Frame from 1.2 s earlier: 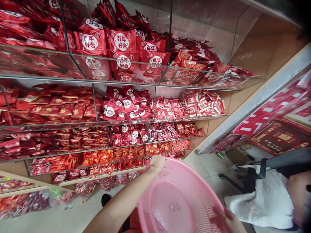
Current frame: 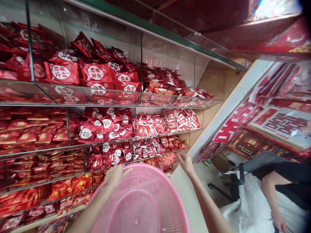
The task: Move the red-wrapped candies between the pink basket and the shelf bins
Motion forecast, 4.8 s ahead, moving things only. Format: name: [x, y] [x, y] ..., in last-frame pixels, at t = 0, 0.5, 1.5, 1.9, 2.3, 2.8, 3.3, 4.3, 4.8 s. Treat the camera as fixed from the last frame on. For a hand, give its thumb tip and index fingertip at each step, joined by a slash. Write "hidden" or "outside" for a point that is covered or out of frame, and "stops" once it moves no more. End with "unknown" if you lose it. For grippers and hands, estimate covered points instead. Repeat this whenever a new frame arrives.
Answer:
pink plastic basket: [138, 210] [119, 218] outside outside [92, 231] [88, 231] outside outside outside
red-wrapped candy: hidden hidden hidden hidden [108, 162] [100, 170] [84, 208] [78, 209] [79, 208]
left hand: [130, 167]/[124, 169] [100, 180]/[93, 184] [79, 188]/[76, 186] [82, 183]/[80, 181] [85, 181]/[82, 180] [85, 182]/[83, 183] [81, 183]/[79, 181] [79, 181]/[75, 182] [80, 180]/[76, 180]
right hand: [177, 153]/[176, 158] [141, 148]/[143, 158] [110, 162]/[109, 162] [110, 156]/[111, 158] [112, 157]/[111, 158] [105, 171]/[109, 174] [92, 203]/[95, 204] [103, 155]/[111, 146] [104, 155]/[112, 148]

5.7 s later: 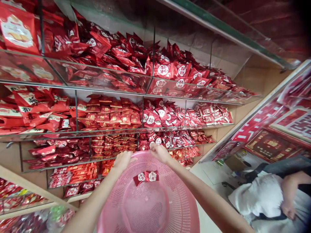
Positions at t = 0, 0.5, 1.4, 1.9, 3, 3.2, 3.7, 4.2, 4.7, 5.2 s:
pink plastic basket: [147, 199] [147, 201] [148, 205] [148, 207] [147, 200] [147, 197] [148, 200] [148, 206] stops
red-wrapped candy: hidden hidden [147, 166] [142, 172] [142, 170] stops
red-wrapped candy: hidden hidden hidden hidden hidden hidden [152, 143] [150, 170] stops
right hand: [150, 151]/[150, 151] [142, 132]/[142, 135] [152, 173]/[151, 173] [151, 169]/[147, 169] [148, 132]/[149, 135] [147, 131]/[150, 132] [154, 146]/[156, 150] [154, 169]/[155, 170] [157, 166]/[156, 168] [151, 165]/[151, 164]

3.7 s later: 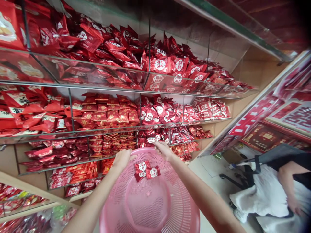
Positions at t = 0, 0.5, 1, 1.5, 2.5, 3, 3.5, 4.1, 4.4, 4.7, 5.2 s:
red-wrapped candy: [151, 140] [150, 166] stops
red-wrapped candy: hidden hidden hidden hidden hidden [151, 136] [151, 138] [143, 167] [134, 181] [135, 178] [134, 178]
right hand: [153, 143]/[156, 146] [154, 166]/[155, 166] [156, 163]/[156, 165] [151, 161]/[151, 160] [145, 140]/[144, 141] [149, 140]/[150, 141] [154, 135]/[155, 137] [150, 173]/[147, 177] [142, 186]/[135, 184] [145, 179]/[139, 181] [138, 182]/[137, 176]

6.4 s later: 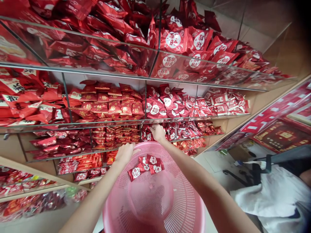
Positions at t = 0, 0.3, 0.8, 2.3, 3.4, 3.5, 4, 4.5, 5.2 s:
red-wrapped candy: hidden hidden [162, 137] [146, 160] [146, 160] [151, 155] [143, 167] stops
right hand: [150, 127]/[151, 132] [153, 126]/[153, 130] [164, 132]/[166, 135] [156, 161]/[149, 158] [146, 166]/[141, 157] [148, 161]/[146, 149] [144, 175]/[137, 161] [155, 166]/[152, 158] [151, 166]/[146, 159]

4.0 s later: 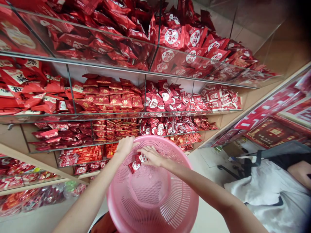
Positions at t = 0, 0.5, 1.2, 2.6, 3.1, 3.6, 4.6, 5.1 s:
red-wrapped candy: [142, 157] [141, 158] [140, 158] [140, 160] [140, 161] [140, 160] [143, 169] [144, 168]
right hand: [143, 165]/[137, 153] [153, 158]/[151, 150] [150, 157]/[145, 151] [151, 147]/[154, 150] [155, 149]/[156, 149] [142, 166]/[140, 157] [138, 174]/[137, 165] [155, 129]/[155, 129]

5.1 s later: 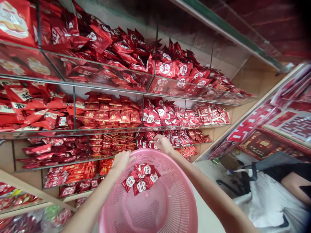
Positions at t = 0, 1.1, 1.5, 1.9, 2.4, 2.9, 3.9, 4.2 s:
pink plastic basket: [148, 197] [149, 203] stops
red-wrapped candy: [141, 186] [141, 186] [141, 187] [141, 187] [135, 189] [130, 194] [140, 186] [131, 198]
red-wrapped candy: hidden [147, 159] [140, 171] [136, 171] [137, 176] [136, 176] hidden hidden
right hand: [153, 143]/[153, 143] [155, 154]/[155, 157] [146, 166]/[148, 169] [143, 166]/[145, 169] [142, 180]/[145, 183] [135, 185]/[139, 188] [140, 179]/[139, 181] [129, 190]/[126, 193]

